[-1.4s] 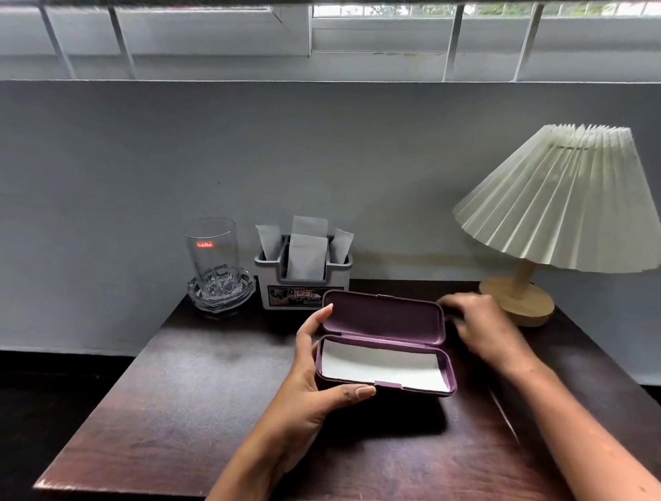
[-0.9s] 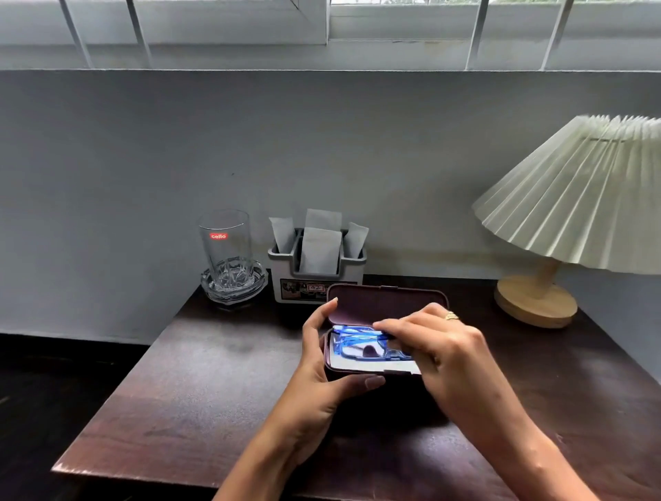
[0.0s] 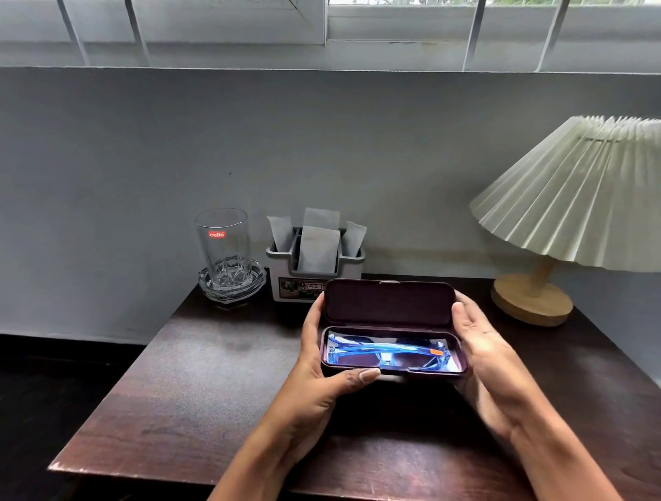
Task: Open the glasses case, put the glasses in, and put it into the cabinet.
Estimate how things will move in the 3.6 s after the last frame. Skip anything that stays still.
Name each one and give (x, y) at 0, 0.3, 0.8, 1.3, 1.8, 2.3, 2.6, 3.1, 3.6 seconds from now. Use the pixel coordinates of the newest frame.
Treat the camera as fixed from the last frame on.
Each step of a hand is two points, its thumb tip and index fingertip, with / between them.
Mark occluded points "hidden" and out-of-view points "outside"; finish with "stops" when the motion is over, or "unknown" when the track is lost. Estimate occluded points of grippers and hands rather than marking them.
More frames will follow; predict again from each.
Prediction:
purple glasses case: (390, 333) (385, 337) (384, 347) (383, 344) (421, 469) outside outside hidden hidden
left hand: (381, 379)/(338, 292) (363, 365)/(333, 316) (355, 346)/(331, 327) (356, 348)/(327, 310) (388, 421)/(360, 385) outside outside outside/(431, 467) (417, 490)/(419, 446)
right hand: (452, 301)/(429, 286) (459, 311)/(424, 313) (412, 356)/(405, 327) (415, 357)/(408, 326) (428, 478)/(420, 403) outside outside (445, 470)/(434, 461) (440, 492)/(431, 475)

